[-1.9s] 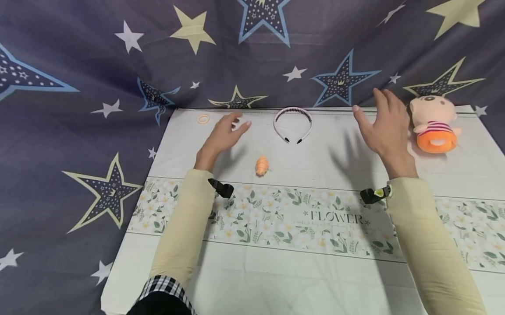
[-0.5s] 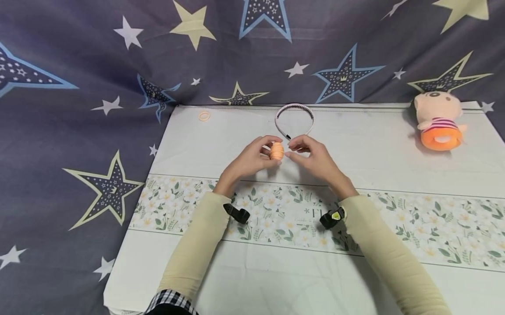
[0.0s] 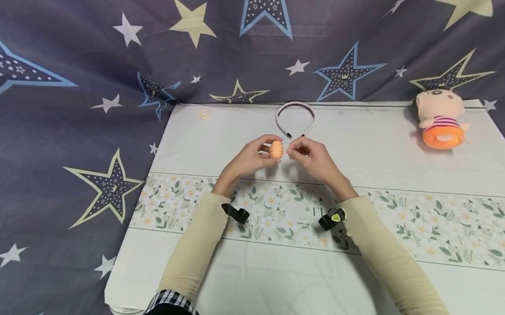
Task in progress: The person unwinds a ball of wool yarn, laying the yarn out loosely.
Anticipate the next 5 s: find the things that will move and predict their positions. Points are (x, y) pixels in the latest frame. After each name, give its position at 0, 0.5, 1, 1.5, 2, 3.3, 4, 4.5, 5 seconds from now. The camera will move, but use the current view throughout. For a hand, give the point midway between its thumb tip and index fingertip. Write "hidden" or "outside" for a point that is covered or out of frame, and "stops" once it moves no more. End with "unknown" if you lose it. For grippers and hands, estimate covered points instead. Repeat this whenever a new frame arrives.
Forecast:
small orange yarn ball: (276, 150) (268, 147) (265, 141) (251, 140) (233, 135) (228, 131) (238, 130) (246, 129) (253, 131)
left hand: (276, 150) (270, 146) (258, 139) (245, 137) (227, 133) (222, 129) (232, 127) (240, 127) (247, 130)
right hand: (283, 151) (295, 146) (307, 146) (331, 141) (360, 145) (421, 164) (399, 156) (340, 134) (270, 145)

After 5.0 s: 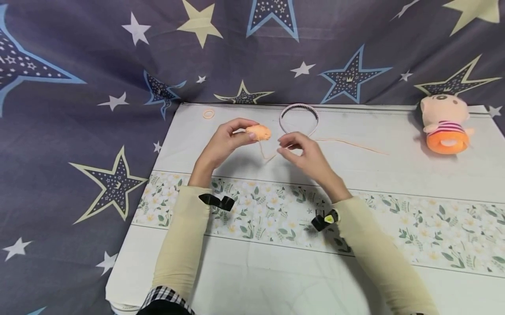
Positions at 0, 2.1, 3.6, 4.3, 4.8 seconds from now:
small orange yarn ball: (258, 132) hidden (247, 132) (241, 131) (238, 131)
right hand: (274, 146) (366, 130) (386, 130) (392, 131) (405, 136)

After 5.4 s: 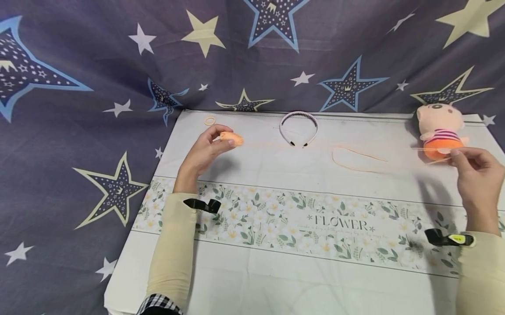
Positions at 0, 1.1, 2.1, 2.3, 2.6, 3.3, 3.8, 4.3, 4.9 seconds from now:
small orange yarn ball: (232, 138) (229, 137) (244, 138) (247, 140) (251, 142) (251, 142) (246, 140) (242, 140) (238, 139)
left hand: (229, 137) (226, 131) (238, 137) (242, 138) (246, 140) (246, 140) (241, 138) (237, 137) (233, 138)

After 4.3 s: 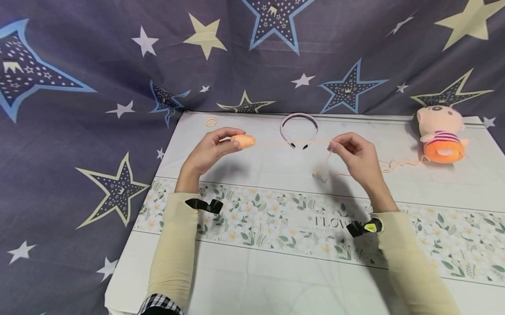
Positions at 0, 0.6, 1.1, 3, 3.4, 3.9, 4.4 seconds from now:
right hand: (326, 144) (364, 140) (395, 142) unknown

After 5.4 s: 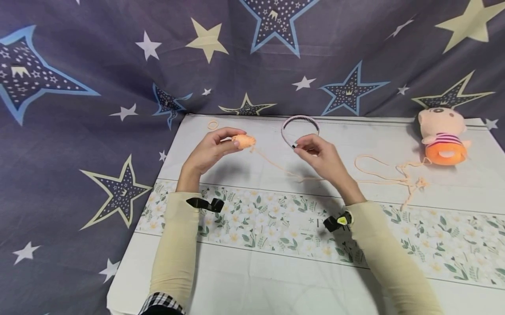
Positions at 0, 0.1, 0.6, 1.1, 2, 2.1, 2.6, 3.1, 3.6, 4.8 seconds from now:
small orange yarn ball: (244, 141) (244, 141) (245, 142) (245, 141) (239, 139) (239, 138) (236, 137) (235, 138) stops
left hand: (238, 139) (238, 139) (239, 139) (239, 138) (233, 137) (233, 137) (231, 136) stops
right hand: (291, 147) (283, 150) (259, 157) (264, 157) (308, 147) (313, 147) (347, 147) (402, 154) (441, 166) (474, 178)

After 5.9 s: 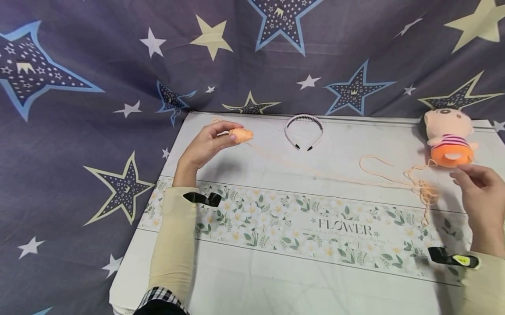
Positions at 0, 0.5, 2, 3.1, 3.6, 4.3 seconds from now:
right hand: (451, 168) (384, 146) (252, 153) (326, 136) (373, 141) (427, 158)

